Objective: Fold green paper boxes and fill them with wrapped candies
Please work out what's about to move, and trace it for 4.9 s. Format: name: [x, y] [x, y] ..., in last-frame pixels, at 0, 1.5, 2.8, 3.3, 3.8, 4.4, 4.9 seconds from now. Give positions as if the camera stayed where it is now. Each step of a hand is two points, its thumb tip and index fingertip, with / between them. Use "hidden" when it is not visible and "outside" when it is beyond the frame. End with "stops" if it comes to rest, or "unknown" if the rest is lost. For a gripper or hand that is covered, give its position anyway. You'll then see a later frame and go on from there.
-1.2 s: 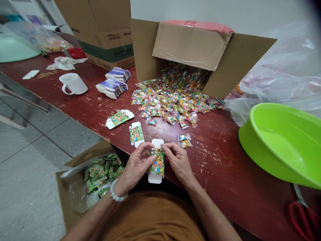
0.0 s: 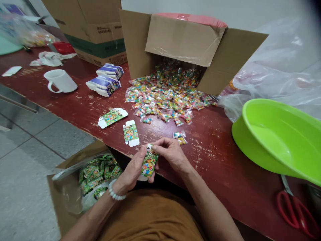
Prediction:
green paper box: [148, 164] [147, 165] [148, 166] [151, 170] [140, 180] [134, 171] [142, 168]
wrapped candy: [179, 135] [179, 135] [179, 135] [179, 135] [179, 134] [144, 161] hidden
left hand: [146, 146]/[159, 153] [147, 145]/[156, 142] [148, 144]/[159, 154] [154, 152]/[157, 147] [145, 182]/[144, 167] [134, 180]/[128, 167] [149, 162]/[151, 153]
right hand: [150, 146]/[154, 149] [152, 151]/[153, 152] [150, 149]/[150, 150] [151, 157]/[149, 155] [177, 135]/[182, 133] [149, 157]/[151, 151] [155, 148]/[149, 146]

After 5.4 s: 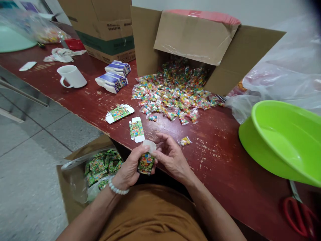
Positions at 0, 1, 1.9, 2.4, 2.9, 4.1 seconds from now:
green paper box: [136, 129] [136, 129] [136, 129] [136, 129] [142, 142] [139, 155]
left hand: [151, 146]/[154, 151] [147, 140]/[161, 142] [147, 150]/[150, 146] [130, 139]/[121, 130] [140, 151]/[137, 138] [150, 170]/[153, 161]
right hand: [153, 150]/[155, 138] [151, 148]/[153, 151] [141, 174]/[140, 147] [151, 155]/[150, 142] [153, 144]/[154, 133] unknown

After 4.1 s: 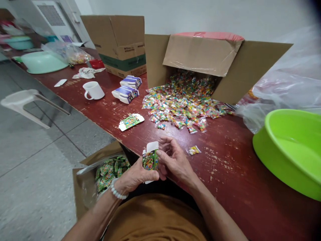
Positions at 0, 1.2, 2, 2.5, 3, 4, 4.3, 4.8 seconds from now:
green paper box: [150, 161] [154, 163] [162, 161] [160, 167] [158, 164] [159, 169] [152, 186] [142, 171]
wrapped candy: [193, 151] [193, 151] [193, 151] [193, 151] [193, 151] [193, 151] [194, 149] [173, 154]
left hand: [161, 175]/[163, 168] [167, 171]/[162, 176] [163, 159]/[159, 147] [162, 154]/[157, 151] [159, 145]/[167, 156] [162, 154]/[168, 152] [155, 181]/[157, 176] [147, 176]/[148, 171]

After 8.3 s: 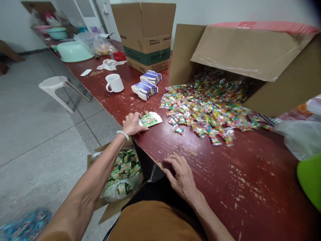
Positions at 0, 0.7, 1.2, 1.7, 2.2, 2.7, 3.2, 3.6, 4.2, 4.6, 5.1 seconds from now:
green paper box: [149, 120] [175, 181] [175, 173] [182, 171] [180, 181] [176, 180] [177, 175] [180, 172] [182, 167] [177, 161] [176, 162]
wrapped candy: [215, 141] [215, 141] [215, 141] [215, 141] [215, 141] [215, 141] [215, 141] [215, 141] [215, 141] [218, 140] [189, 163]
left hand: [148, 128]/[141, 119] [175, 185]/[186, 187] [183, 186]/[185, 181] [180, 171]/[170, 153] [178, 166]/[177, 165] [176, 157]/[184, 160] [176, 155]/[186, 164] [180, 150]/[188, 151] [184, 150]/[188, 150] [182, 160]/[177, 152] [173, 159]/[164, 152]
right hand: [167, 168]/[164, 162] [182, 162]/[179, 153] [179, 172]/[187, 147] [185, 160]/[184, 153] [183, 163]/[185, 166] [183, 166]/[179, 166] [181, 160]/[180, 162] [185, 158]/[186, 161] [186, 159]/[185, 159] [214, 139]/[216, 140] [192, 163]/[190, 162]

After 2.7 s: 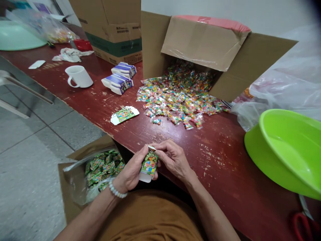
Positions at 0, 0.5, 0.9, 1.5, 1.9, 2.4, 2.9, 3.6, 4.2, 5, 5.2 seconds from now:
green paper box: [149, 165] [151, 160] [153, 157] [155, 153] [151, 149] [148, 149] [153, 162] [155, 156] [155, 160] [151, 160] [150, 160]
wrapped candy: [188, 125] [188, 125] [188, 125] [188, 125] [190, 126] [163, 148] [166, 148] [160, 149] hidden hidden hidden
left hand: [151, 145]/[160, 148] [150, 143]/[162, 151] [154, 138]/[163, 139] [157, 138]/[163, 137] [157, 147]/[153, 141] [148, 147]/[140, 144] [158, 164]/[159, 156] [155, 141]/[162, 145] [160, 146]/[162, 149] [152, 140]/[163, 143] [154, 141]/[160, 142]
right hand: [157, 152]/[154, 153] [154, 147]/[154, 149] [158, 144]/[160, 147] [160, 145]/[159, 146] [187, 126]/[189, 126] [166, 148]/[165, 148] [169, 141]/[171, 141] [165, 145]/[165, 137] [159, 148]/[159, 147] [155, 149]/[158, 152] [151, 158]/[152, 151]

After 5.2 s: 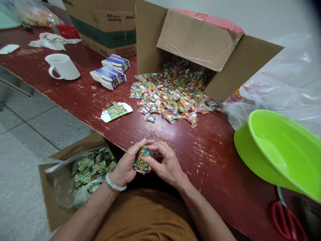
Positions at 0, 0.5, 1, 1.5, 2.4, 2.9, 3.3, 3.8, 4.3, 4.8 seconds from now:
green paper box: [143, 159] [133, 160] hidden hidden hidden hidden hidden hidden hidden hidden
green paper box: [116, 111] [116, 111] [116, 111] [118, 110] [142, 158] [144, 162] [143, 168] [145, 172] [145, 158] [148, 153]
left hand: [148, 140]/[154, 141] [139, 149]/[141, 144] [112, 118]/[106, 110] [121, 118]/[111, 108] [143, 172]/[156, 167] [146, 161]/[159, 170] [149, 163]/[157, 169] [155, 160]/[154, 179] [157, 161]/[156, 164] [152, 149]/[147, 146]
right hand: [144, 158]/[146, 151] [133, 171]/[134, 142] [143, 155]/[140, 147] [144, 153]/[141, 145] [144, 157]/[150, 132] [150, 157]/[148, 153] [156, 161]/[152, 160] [154, 162]/[157, 164] [152, 151]/[154, 146] [154, 146]/[156, 138]

